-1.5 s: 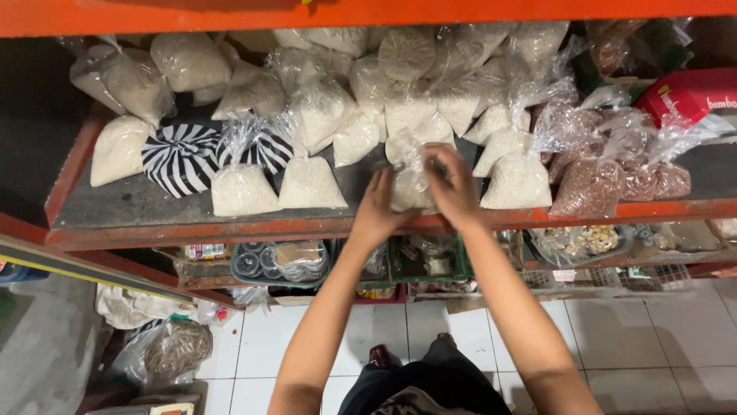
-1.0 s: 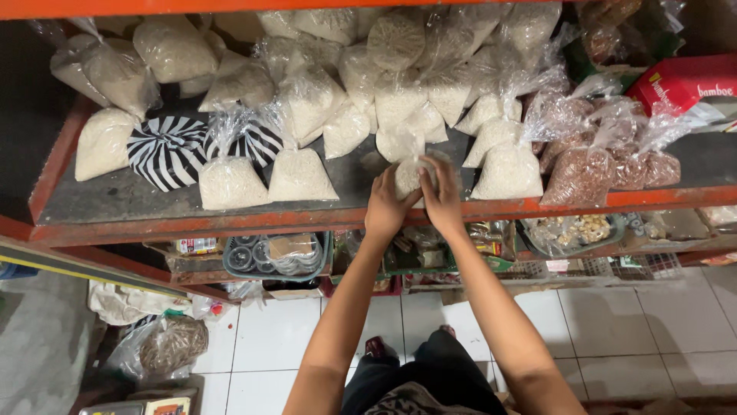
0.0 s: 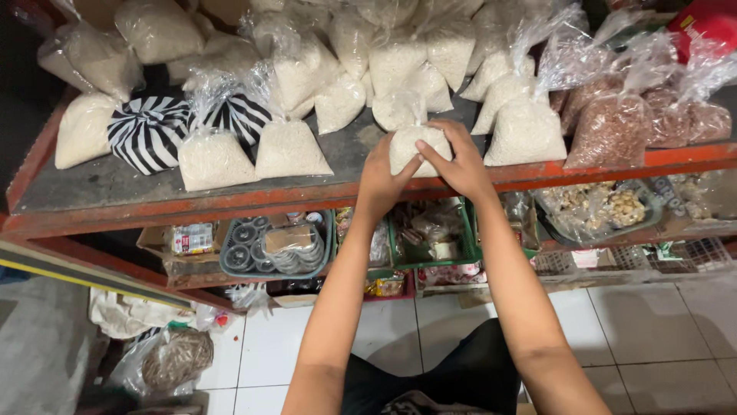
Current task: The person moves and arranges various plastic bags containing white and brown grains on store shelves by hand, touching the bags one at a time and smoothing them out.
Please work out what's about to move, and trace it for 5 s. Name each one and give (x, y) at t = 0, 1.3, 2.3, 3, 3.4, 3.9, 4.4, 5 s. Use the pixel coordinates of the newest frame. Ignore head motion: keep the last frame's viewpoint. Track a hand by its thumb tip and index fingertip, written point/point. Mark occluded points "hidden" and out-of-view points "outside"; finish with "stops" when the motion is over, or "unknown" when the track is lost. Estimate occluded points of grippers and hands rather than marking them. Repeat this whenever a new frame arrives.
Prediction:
clear bag of white grains: (419, 151) (436, 145) (436, 145) (436, 145) (436, 145) hidden hidden (447, 161)
clear bag of white grains: (397, 67) (385, 75) (375, 78) (360, 169) (344, 171) (349, 172) (340, 182) (343, 174)
clear bag of white grains: (388, 9) (388, 9) (388, 9) (375, 81) (378, 78) (400, 139) (424, 165) (401, 190)
left hand: (420, 157)/(398, 131) (387, 150)/(362, 120) (363, 139)/(343, 120) (355, 140)/(344, 135) (318, 152)/(314, 157) (329, 138)/(330, 146) (345, 151)/(280, 141) (380, 185)/(378, 168)
right hand: (420, 145)/(430, 124) (379, 71)/(415, 81) (383, 76)/(394, 89) (379, 105)/(378, 71) (381, 79)/(377, 71) (413, 68)/(414, 70) (446, 115)/(440, 119) (453, 139)/(451, 136)

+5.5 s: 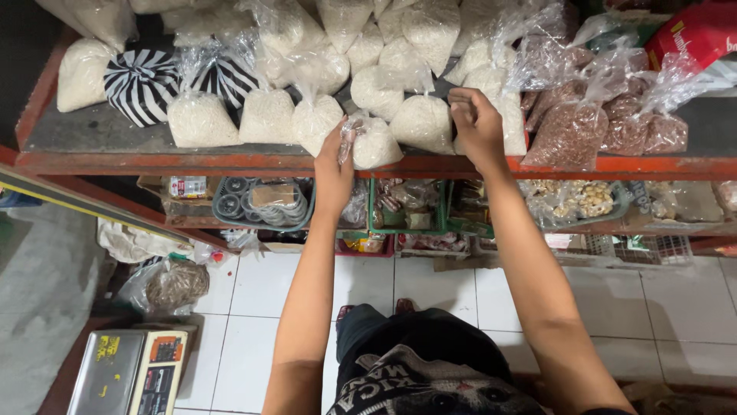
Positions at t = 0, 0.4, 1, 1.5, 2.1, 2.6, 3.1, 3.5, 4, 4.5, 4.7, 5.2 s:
clear bag of white grains: (423, 123) (414, 127) (416, 130) (420, 110) (434, 102) (434, 102) (422, 108) (430, 108) (416, 95) stops
clear bag of white grains: (377, 91) (377, 91) (377, 91) (377, 91) (374, 86) (351, 91) (361, 91) stops
clear bag of white grains: (374, 143) (375, 145) (375, 144) (379, 142) (374, 142) (374, 141) (379, 143) (381, 143) (379, 141) (383, 141) (383, 139) (435, 123)
left hand: (351, 137)/(349, 122) (351, 139)/(346, 123) (354, 135)/(350, 120) (356, 137)/(351, 123) (349, 151)/(347, 122) (352, 145)/(355, 129) (354, 148)/(355, 130) (358, 146)/(358, 131) (357, 144)/(359, 131) (360, 143)/(358, 126) (360, 135)/(361, 126) (433, 80)/(429, 70)
right hand: (454, 107)/(452, 94) (413, 110)/(426, 93) (420, 100)/(424, 96) (428, 73)/(423, 59) (365, 95)/(384, 78) (354, 74)/(357, 73) (421, 87)/(440, 77) (424, 73)/(437, 72) (424, 73)/(421, 66) (424, 75)/(430, 56) (455, 83)/(459, 68) (428, 146)/(446, 109)

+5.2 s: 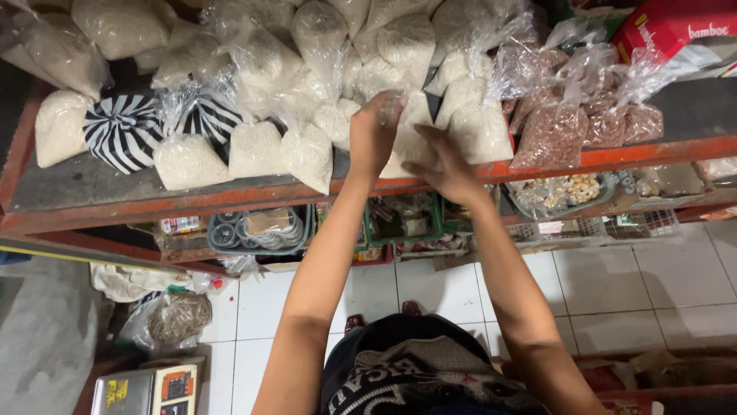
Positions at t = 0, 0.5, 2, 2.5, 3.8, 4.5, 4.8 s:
clear bag of white grains: (336, 121) (336, 121) (325, 131) (333, 119) (315, 114) stops
clear bag of white grains: (307, 157) (307, 157) (300, 162) (299, 177) (345, 152) (341, 157) (328, 157)
clear bag of white grains: (410, 143) (394, 143) (405, 146) stops
left hand: (403, 102)/(398, 93) (402, 159)/(373, 133) (291, 152)/(259, 139) (279, 177)/(284, 174) (337, 137)/(331, 121) (332, 158)/(320, 134) (330, 176)/(308, 149)
right hand: (407, 165)/(419, 127) (403, 173)/(415, 132) (323, 119)/(334, 102) (348, 90)/(347, 80) (360, 157)/(361, 130) (347, 161)/(351, 135) (342, 164)/(347, 131)

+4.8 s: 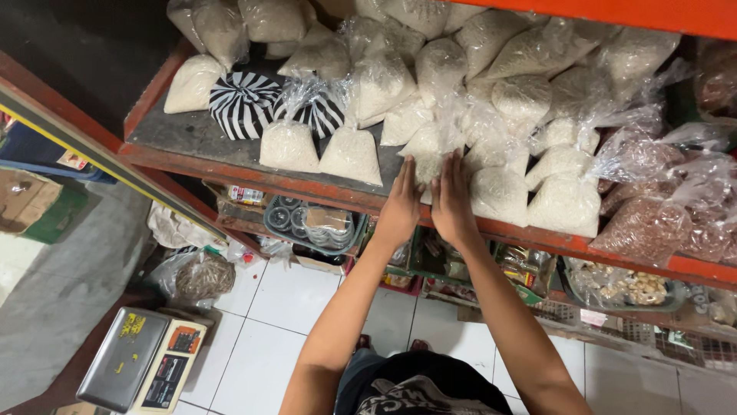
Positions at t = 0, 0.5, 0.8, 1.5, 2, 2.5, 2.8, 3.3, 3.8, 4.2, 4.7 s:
clear bag of white grains: (428, 171) (444, 178) (437, 178) (435, 162) stops
clear bag of white grains: (351, 156) (351, 156) (351, 156) (359, 140) (347, 133) (322, 169) (316, 166) (343, 170) (380, 119) (373, 117) (351, 114)
clear bag of white grains: (288, 148) (288, 148) (288, 148) (288, 148) (288, 148) (288, 148) (288, 148) (317, 132) (312, 141) (309, 140) (304, 139)
left hand: (421, 188)/(410, 158) (422, 177)/(420, 155) (414, 191)/(413, 163) (297, 189)/(297, 171) (340, 160)/(333, 119) (334, 174)/(337, 151) (324, 169)/(330, 149) (323, 104)/(315, 94) (300, 125)/(307, 131) (299, 124)/(304, 130) (297, 123)/(293, 118)
right hand: (434, 181)/(450, 153) (421, 178)/(425, 150) (417, 181)/(438, 146) (357, 142)/(394, 112) (353, 147)/(392, 126) (351, 178)/(366, 167) (344, 177)/(363, 157) (364, 177)/(390, 163) (388, 136)/(421, 107) (395, 114)/(429, 93) (389, 128)/(387, 111)

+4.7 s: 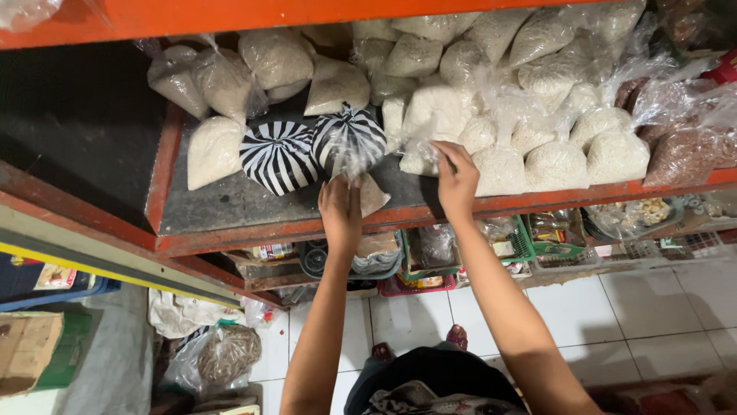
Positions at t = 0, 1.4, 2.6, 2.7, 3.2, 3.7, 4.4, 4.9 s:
clear bag of white grains: (424, 157) (444, 157) (444, 157) (444, 157) (444, 157) (444, 157) (443, 154) (424, 142)
clear bag of white grains: (439, 112) (465, 131) (476, 276) (483, 281) (503, 262) (479, 262) (505, 251) (445, 178)
left hand: (355, 182)/(346, 178) (405, 211)/(396, 177) (457, 305)/(467, 237) (460, 310)/(473, 248) (503, 278)/(496, 239) (459, 206)/(451, 196) (445, 161)/(415, 137) (406, 182)/(399, 165)
right hand: (440, 157)/(435, 143) (509, 90)/(500, 84) (508, 221)/(497, 223) (526, 226)/(518, 225) (555, 238)/(576, 210) (477, 276)/(493, 239) (498, 267)/(514, 235) (438, 192)/(450, 154)

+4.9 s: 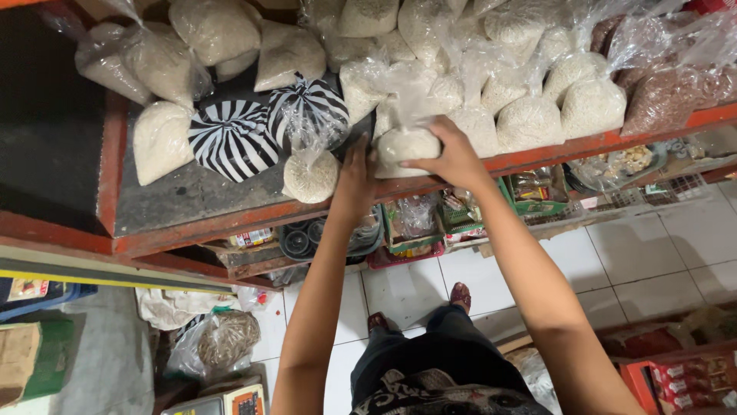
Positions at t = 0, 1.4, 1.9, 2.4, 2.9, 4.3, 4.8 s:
clear bag of white grains: (311, 175) (310, 179) (360, 212) (345, 167) (335, 150) (351, 159) (371, 143)
left hand: (372, 158)/(364, 141) (322, 186)/(281, 162) (339, 194)/(347, 191) (344, 179)/(313, 139) (337, 173)/(311, 134) (305, 164)/(298, 134) (285, 164)/(273, 126)
right hand: (404, 166)/(414, 124) (421, 174)/(435, 147) (372, 226)/(399, 179) (344, 180)/(359, 141) (334, 161)/(347, 128) (358, 153)/(372, 133) (321, 144)/(325, 115)

